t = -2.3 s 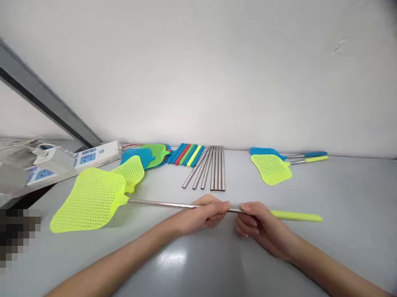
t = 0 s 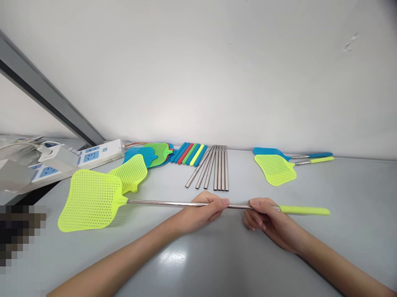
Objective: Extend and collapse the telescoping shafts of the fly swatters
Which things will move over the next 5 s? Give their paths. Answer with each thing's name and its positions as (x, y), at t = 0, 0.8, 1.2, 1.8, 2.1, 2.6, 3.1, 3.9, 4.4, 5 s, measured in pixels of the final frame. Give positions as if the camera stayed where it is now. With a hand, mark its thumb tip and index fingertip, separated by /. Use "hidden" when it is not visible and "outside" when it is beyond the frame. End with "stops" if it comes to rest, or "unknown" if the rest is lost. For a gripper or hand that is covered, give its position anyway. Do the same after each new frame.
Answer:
lime-green telescoping fly swatter: (192, 205) (191, 208) (194, 204) (198, 200) (196, 202) (192, 208) (190, 211) (173, 221) (177, 220) (177, 210)
left hand: (228, 201)/(210, 219) (235, 212)/(212, 222) (232, 205)/(212, 221) (208, 181)/(208, 212) (214, 187)/(210, 216) (221, 196)/(213, 226) (223, 200)/(211, 227) (239, 214)/(238, 247) (241, 216)/(226, 240) (234, 205)/(216, 230)
right hand: (252, 200)/(266, 224) (251, 203)/(262, 231) (250, 202)/(259, 228) (251, 200)/(258, 225) (253, 199)/(259, 224) (252, 202)/(259, 231) (252, 205)/(256, 233) (242, 214)/(248, 245) (244, 216)/(254, 242) (246, 210)/(262, 226)

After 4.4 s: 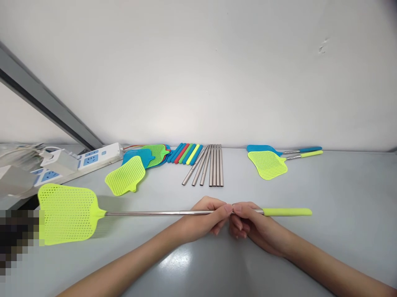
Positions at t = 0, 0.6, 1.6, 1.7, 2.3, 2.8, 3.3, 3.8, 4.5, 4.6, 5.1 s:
lime-green telescoping fly swatter: (174, 213) (174, 204) (173, 199) (172, 200) (173, 195) (168, 196) (158, 194) (149, 207) (163, 205) (163, 206) (174, 205)
left hand: (232, 206)/(219, 229) (226, 197)/(210, 220) (222, 194)/(206, 217) (223, 196)/(207, 217) (222, 198)/(207, 214) (222, 197)/(207, 215) (235, 203)/(225, 215) (231, 201)/(230, 225) (228, 203)/(220, 223) (228, 203)/(219, 221) (226, 202)/(214, 216)
right hand: (236, 206)/(245, 229) (238, 201)/(253, 214) (239, 196)/(254, 213) (240, 195)/(254, 213) (243, 193)/(243, 218) (241, 194)/(245, 217) (242, 190)/(246, 216) (237, 196)/(243, 224) (233, 200)/(247, 222) (233, 200)/(247, 221) (236, 200)/(254, 218)

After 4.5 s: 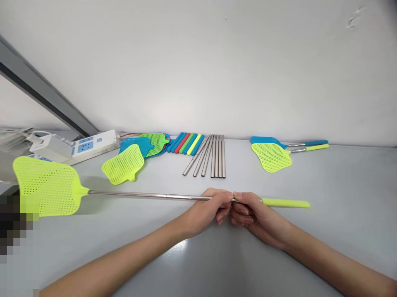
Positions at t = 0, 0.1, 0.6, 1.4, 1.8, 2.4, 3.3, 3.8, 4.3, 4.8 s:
lime-green telescoping fly swatter: (163, 196) (163, 196) (174, 195) (168, 195) (176, 198) (167, 198) (168, 202) (175, 200) (174, 199) (170, 198)
left hand: (231, 194)/(222, 214) (231, 194)/(221, 212) (228, 194)/(216, 207) (225, 193)/(211, 207) (228, 195)/(216, 213) (230, 195)/(219, 215) (235, 199)/(231, 215) (239, 199)/(236, 217) unknown
right hand: (237, 192)/(250, 214) (237, 192)/(251, 214) (240, 192)/(258, 211) (241, 192)/(251, 216) (238, 194)/(241, 220) (239, 195)/(250, 218) (238, 197)/(247, 222) (236, 200)/(243, 223) (238, 195)/(240, 221) (239, 194)/(240, 220)

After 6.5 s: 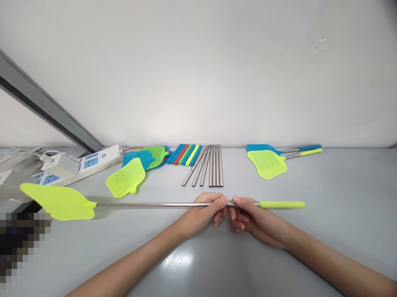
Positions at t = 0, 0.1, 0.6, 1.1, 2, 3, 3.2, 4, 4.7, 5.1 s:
lime-green telescoping fly swatter: (164, 205) (164, 205) (170, 207) (176, 210) (174, 211) (169, 210) (168, 211) (170, 210) (175, 212) (174, 213)
left hand: (228, 197)/(225, 218) (228, 197)/(227, 219) (228, 198)/(228, 219) (229, 201)/(229, 219) (229, 200)/(231, 218) (227, 201)/(229, 221) (227, 200)/(229, 222) (228, 200)/(221, 226) (232, 203)/(223, 232) (231, 203)/(224, 229)
right hand: (239, 193)/(236, 219) (239, 194)/(236, 219) (239, 195)/(237, 220) (237, 199)/(239, 222) (238, 201)/(244, 223) (237, 201)/(246, 225) (236, 201)/(247, 224) (241, 197)/(242, 225) (237, 201)/(243, 231) (237, 199)/(239, 231)

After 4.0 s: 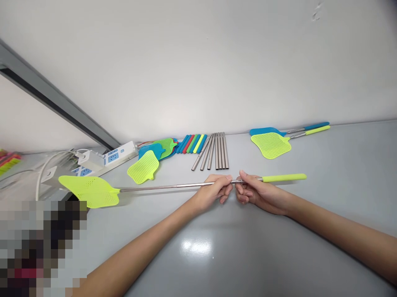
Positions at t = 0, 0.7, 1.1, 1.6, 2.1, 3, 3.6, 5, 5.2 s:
lime-green telescoping fly swatter: (182, 186) (186, 187) (186, 188) (183, 187) (175, 185) (178, 171) (184, 174) (175, 177) (175, 177)
left hand: (231, 176)/(227, 197) (234, 177)/(228, 202) (234, 177)/(230, 200) (234, 176)/(230, 197) (233, 174)/(223, 193) (221, 165)/(206, 179) (222, 167)/(209, 181) (222, 168)/(211, 186) (222, 168)/(211, 187)
right hand: (242, 171)/(244, 194) (239, 176)/(245, 199) (239, 174)/(242, 199) (239, 174)/(242, 197) (239, 176)/(252, 191) (244, 168)/(259, 178) (245, 168)/(257, 184) (245, 166)/(252, 186) (245, 166)/(253, 186)

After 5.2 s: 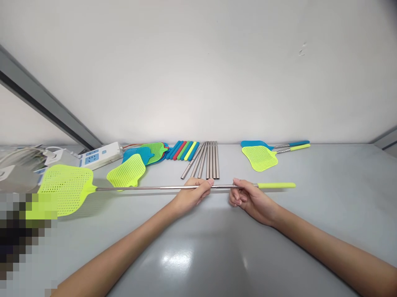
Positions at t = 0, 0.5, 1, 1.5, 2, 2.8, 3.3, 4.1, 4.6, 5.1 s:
lime-green telescoping fly swatter: (163, 187) (162, 189) (162, 189) (163, 189) (163, 189) (162, 189) (155, 192) (155, 197) (158, 197) (158, 197)
left hand: (213, 179)/(201, 200) (213, 179)/(201, 201) (213, 180)/(202, 201) (214, 180)/(202, 202) (213, 180)/(202, 200) (213, 179)/(203, 199) (227, 186)/(226, 210) (225, 189)/(220, 216) (225, 189)/(223, 217) (225, 189)/(224, 215)
right hand: (237, 179)/(244, 200) (236, 180)/(244, 201) (236, 180)/(244, 201) (236, 180)/(243, 200) (236, 179)/(243, 200) (237, 177)/(241, 200) (234, 183)/(233, 211) (229, 188)/(235, 213) stops

